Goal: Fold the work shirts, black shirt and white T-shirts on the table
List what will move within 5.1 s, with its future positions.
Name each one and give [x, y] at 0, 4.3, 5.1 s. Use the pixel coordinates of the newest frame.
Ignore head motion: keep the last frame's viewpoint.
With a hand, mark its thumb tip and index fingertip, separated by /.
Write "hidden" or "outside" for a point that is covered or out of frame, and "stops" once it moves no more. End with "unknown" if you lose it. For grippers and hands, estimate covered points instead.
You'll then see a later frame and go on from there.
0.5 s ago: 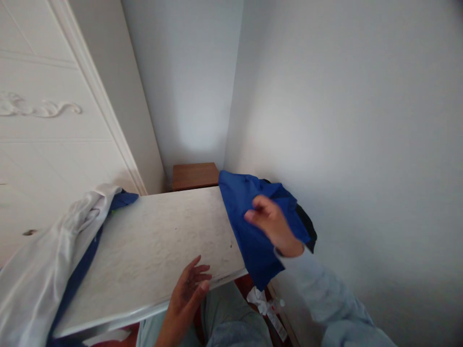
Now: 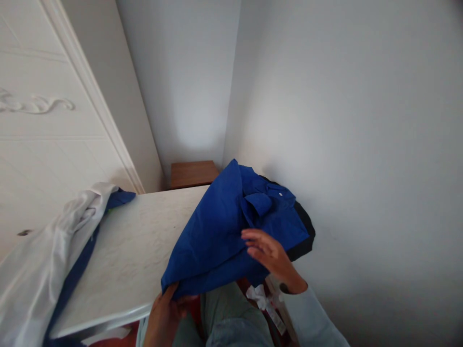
blue work shirt with reflective stripes: [228, 227] outside outside
left hand: [182, 277]/[180, 283] outside unknown
right hand: [251, 248]/[245, 235] outside outside

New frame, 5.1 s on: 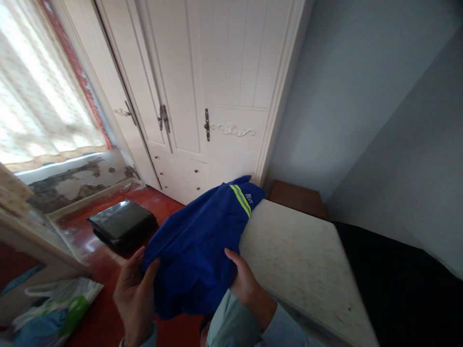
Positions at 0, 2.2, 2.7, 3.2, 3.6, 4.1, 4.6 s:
blue work shirt with reflective stripes: [199, 246] [185, 235] stops
black shirt: [402, 284] [381, 320] [451, 292] [225, 230] [204, 226] [209, 239] [197, 229]
right hand: [225, 250]/[217, 246] outside/[359, 338] outside/[427, 230] [234, 219]/[230, 221] [195, 250]/[196, 238] [210, 189]/[218, 178] [242, 160]/[240, 158]

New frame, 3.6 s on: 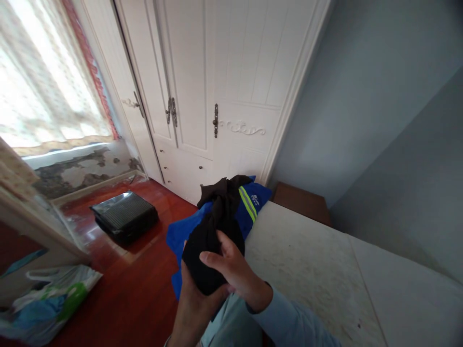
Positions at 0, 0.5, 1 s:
black shirt: [216, 227] [216, 239] [200, 226]
left hand: [223, 278]/[190, 247] [205, 285]/[201, 274] unknown
right hand: [203, 251]/[203, 237] [216, 186]/[225, 176] [251, 159]/[249, 157]

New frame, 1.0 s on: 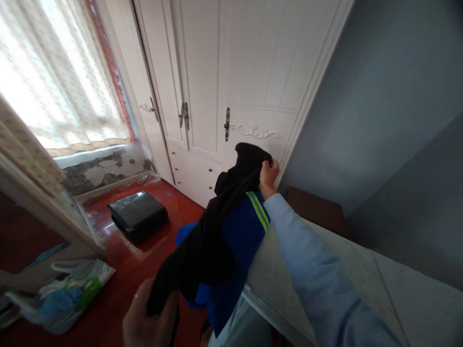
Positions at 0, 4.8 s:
black shirt: [210, 231] [225, 252]
white T-shirt: [423, 304] [331, 271]

